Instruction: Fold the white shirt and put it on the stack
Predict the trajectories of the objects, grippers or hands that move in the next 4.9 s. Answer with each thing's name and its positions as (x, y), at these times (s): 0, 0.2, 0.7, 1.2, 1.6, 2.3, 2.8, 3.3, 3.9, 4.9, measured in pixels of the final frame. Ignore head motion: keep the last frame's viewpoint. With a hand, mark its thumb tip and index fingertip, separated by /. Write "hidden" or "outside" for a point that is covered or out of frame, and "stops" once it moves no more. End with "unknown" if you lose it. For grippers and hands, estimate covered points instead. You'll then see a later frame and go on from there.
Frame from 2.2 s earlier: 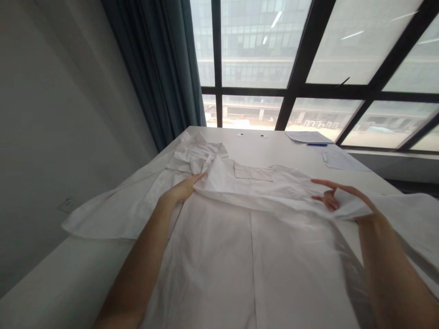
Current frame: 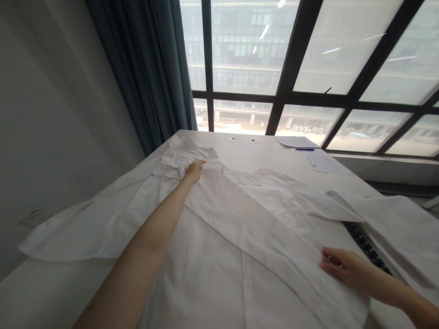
white long-sleeved shirt: (243, 244) (242, 245) (243, 243) (242, 244) (242, 245) (242, 247) (242, 258) (242, 262) (242, 258) (242, 254)
left hand: (200, 167)/(205, 161) (202, 166)/(208, 161) (206, 168)/(210, 166) (214, 181)/(215, 176) (215, 182)/(212, 171) (183, 208)/(190, 190) (181, 203)/(189, 195) (192, 217)/(197, 215) (236, 243)/(239, 220) (225, 197)/(225, 186)
right hand: (318, 263)/(327, 269) (320, 269)/(317, 263) (336, 278)/(323, 261) (315, 255)/(314, 251) (293, 274)/(282, 246) (295, 292)/(285, 271) (304, 299)/(300, 306) (301, 308)/(306, 318) (271, 281)/(254, 260) (260, 263)/(246, 249)

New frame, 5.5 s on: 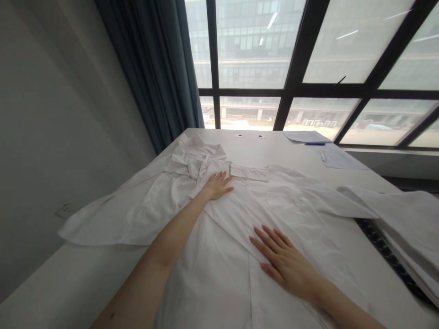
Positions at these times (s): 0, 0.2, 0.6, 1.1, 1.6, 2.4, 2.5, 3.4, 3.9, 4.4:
left hand: (232, 188)/(232, 176) (231, 186)/(232, 174) (226, 182)/(225, 172) (226, 178)/(219, 168) (225, 182)/(221, 172) (223, 214)/(220, 196) (214, 210)/(211, 194) (192, 196)/(188, 197) (192, 196)/(188, 196) (216, 204)/(220, 198)

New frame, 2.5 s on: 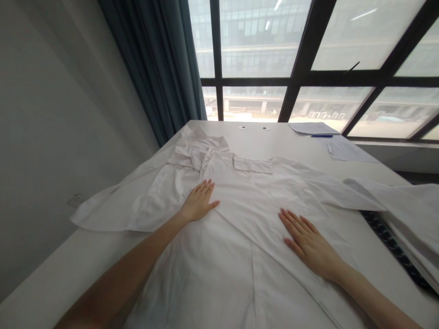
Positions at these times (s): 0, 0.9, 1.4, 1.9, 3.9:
left hand: (218, 201)/(214, 185) (195, 187)/(191, 188) (195, 187)/(192, 187) (220, 194)/(223, 189) unknown
right hand: (284, 239)/(280, 215) (294, 230)/(285, 221) unknown

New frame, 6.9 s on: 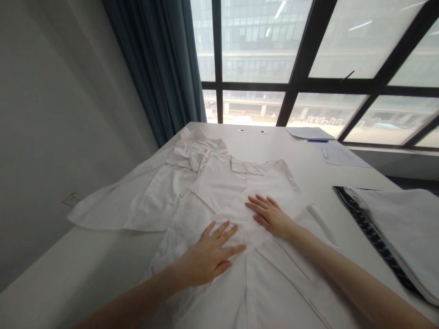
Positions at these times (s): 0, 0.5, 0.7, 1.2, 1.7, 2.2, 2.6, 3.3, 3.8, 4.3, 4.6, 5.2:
left hand: (227, 260)/(246, 248) (231, 283)/(244, 253) (231, 277)/(244, 252) (210, 224)/(212, 219) (206, 223)/(204, 226) (204, 224)/(200, 227) (200, 225)/(194, 229) (191, 233)/(192, 230) (203, 246)/(217, 232) (205, 245)/(208, 244) (203, 245)/(204, 253) (206, 251)/(220, 241)
right hand: (254, 215)/(246, 204) (263, 182)/(261, 175) (268, 178)/(266, 173) (267, 173)/(267, 168) (266, 169)/(267, 171) (267, 171)/(265, 173) (268, 171)/(265, 171) (247, 203)/(241, 196) (223, 278)/(221, 273) (239, 234)/(232, 230) (220, 237)/(220, 235) (237, 224)/(234, 229)

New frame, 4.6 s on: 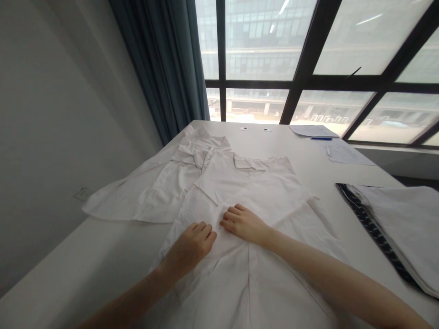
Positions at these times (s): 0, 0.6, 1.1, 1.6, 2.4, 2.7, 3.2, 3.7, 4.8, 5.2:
left hand: (208, 236)/(208, 243) (211, 241)/(224, 232) (214, 260)/(230, 238) (235, 238)/(246, 225) (222, 209)/(224, 201) (221, 204)/(220, 205) (224, 202)/(222, 201) (223, 202)/(222, 199) (218, 229)/(224, 214) (194, 225)/(191, 225)
right hand: (224, 229)/(224, 227) (240, 217)/(237, 222) (237, 212)/(228, 203) (258, 197)/(252, 190) (292, 172)/(292, 168) (292, 171)/(293, 170) (292, 169)/(291, 165) (279, 170)/(280, 165) (293, 187)/(287, 180) (304, 213)/(289, 206)

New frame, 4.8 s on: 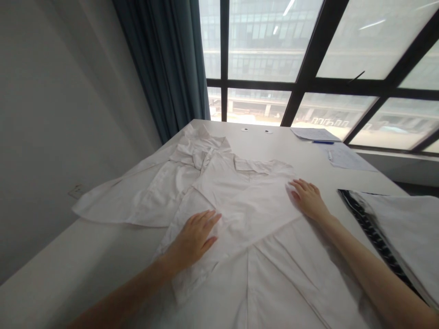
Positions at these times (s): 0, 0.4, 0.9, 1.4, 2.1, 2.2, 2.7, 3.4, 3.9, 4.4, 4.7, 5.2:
left hand: (215, 235)/(221, 218) (190, 230)/(187, 229) (187, 229)/(188, 232) (187, 230)/(189, 231) (186, 230)/(188, 232) (186, 229)/(189, 231) (186, 234)/(189, 235) (218, 265)/(217, 261) (224, 268)/(222, 269) (224, 259)/(237, 236) (219, 248)/(225, 225) (198, 227)/(202, 222)
right hand: (294, 192)/(288, 184) (305, 219)/(290, 212) (312, 217)/(301, 211) (311, 211)/(305, 207) (309, 212)/(301, 206) (311, 211)/(302, 205) (315, 208)/(308, 204) (287, 212)/(280, 213) (264, 202)/(257, 201) (264, 192)/(261, 182) (278, 178)/(276, 172) (273, 181)/(272, 176)

